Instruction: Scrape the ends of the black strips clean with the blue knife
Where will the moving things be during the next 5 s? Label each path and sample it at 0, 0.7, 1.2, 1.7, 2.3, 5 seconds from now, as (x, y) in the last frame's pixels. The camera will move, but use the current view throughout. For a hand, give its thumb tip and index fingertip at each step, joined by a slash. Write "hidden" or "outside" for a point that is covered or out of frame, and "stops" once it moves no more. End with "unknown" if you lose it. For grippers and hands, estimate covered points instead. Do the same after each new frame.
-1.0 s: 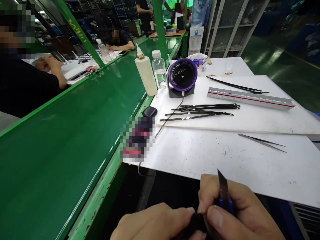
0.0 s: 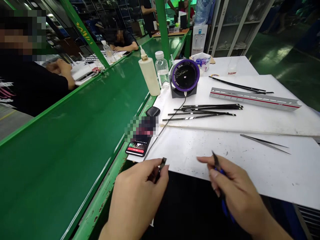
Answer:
blue utility knife: (222, 185) (261, 160) (248, 154) (221, 153) (227, 153) (241, 157)
long black strip: (157, 175) (151, 171) (161, 173) (166, 162) outside hidden
grey model train shell with red stripe: (254, 99) (254, 99) (254, 99) (254, 99) (254, 99) (256, 91)
left hand: (167, 168)/(166, 168) (153, 165)/(151, 160) (164, 167)/(162, 163) (170, 165)/(171, 163) (163, 175)/(179, 187) (220, 89)/(226, 85)
right hand: (210, 166)/(198, 158) (253, 156)/(249, 143) (239, 158)/(247, 133) (219, 157)/(216, 145) (227, 152)/(222, 145) unknown

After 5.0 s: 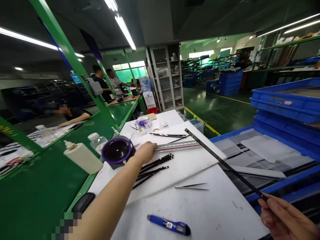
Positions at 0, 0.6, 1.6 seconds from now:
long black strip: hidden (190, 138) outside
grey model train shell with red stripe: (176, 146) (153, 181) outside
left hand: (154, 151)/(159, 145) (114, 203)/(120, 193) outside

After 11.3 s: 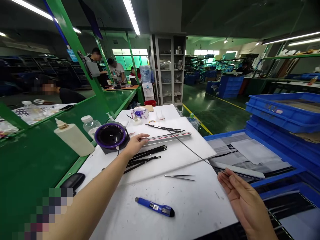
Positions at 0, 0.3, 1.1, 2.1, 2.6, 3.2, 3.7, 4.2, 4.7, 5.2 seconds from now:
blue utility knife: (155, 207) (155, 207) (155, 207) (155, 207) (155, 207) (157, 210) outside outside outside outside
long black strip: (193, 151) (162, 167) outside outside outside outside outside outside outside outside
left hand: (151, 140)/(150, 137) (140, 147)/(148, 141) outside outside outside outside outside outside outside outside
right hand: (231, 176)/(227, 171) (200, 196)/(195, 190) unknown

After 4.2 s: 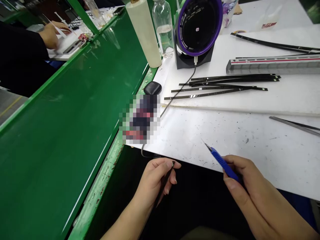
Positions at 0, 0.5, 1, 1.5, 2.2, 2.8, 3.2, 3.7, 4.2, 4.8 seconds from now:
blue utility knife: (227, 169) (195, 164) (188, 163) (187, 162) (197, 168) (189, 163) (198, 170) (190, 164) (189, 164) (195, 165)
long black strip: (161, 192) (161, 197) (162, 199) (164, 199) (165, 200) (165, 199) (165, 200) (164, 200) (165, 200) (163, 204)
left hand: (173, 160)/(180, 167) (175, 157)/(180, 163) (177, 158)/(180, 164) stops
right hand: (228, 183)/(218, 156) (212, 179)/(192, 158) (206, 180)/(188, 155) (206, 182)/(189, 158) (210, 181)/(189, 159) (207, 180)/(190, 157) (210, 183)/(190, 158) (205, 183)/(189, 158) (205, 183)/(189, 158) (207, 182)/(194, 156)

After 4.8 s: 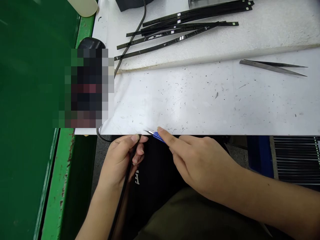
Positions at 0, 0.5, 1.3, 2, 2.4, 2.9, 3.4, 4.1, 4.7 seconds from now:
blue utility knife: (161, 138) (163, 136) (151, 139) stops
long black strip: (123, 189) (126, 213) (113, 196) (123, 186) (124, 185) (125, 185) (125, 186) (126, 186) (127, 186)
left hand: (141, 135)/(146, 139) (153, 160)/(154, 166) (131, 139)/(138, 141) (140, 137)/(143, 140) stops
right hand: (176, 151)/(158, 128) (154, 154)/(157, 160) (173, 153)/(150, 129) (170, 149)/(151, 132) (169, 150)/(151, 133) (175, 152)/(151, 133) (170, 150)/(153, 132) (170, 150)/(153, 133) (173, 151)/(153, 133)

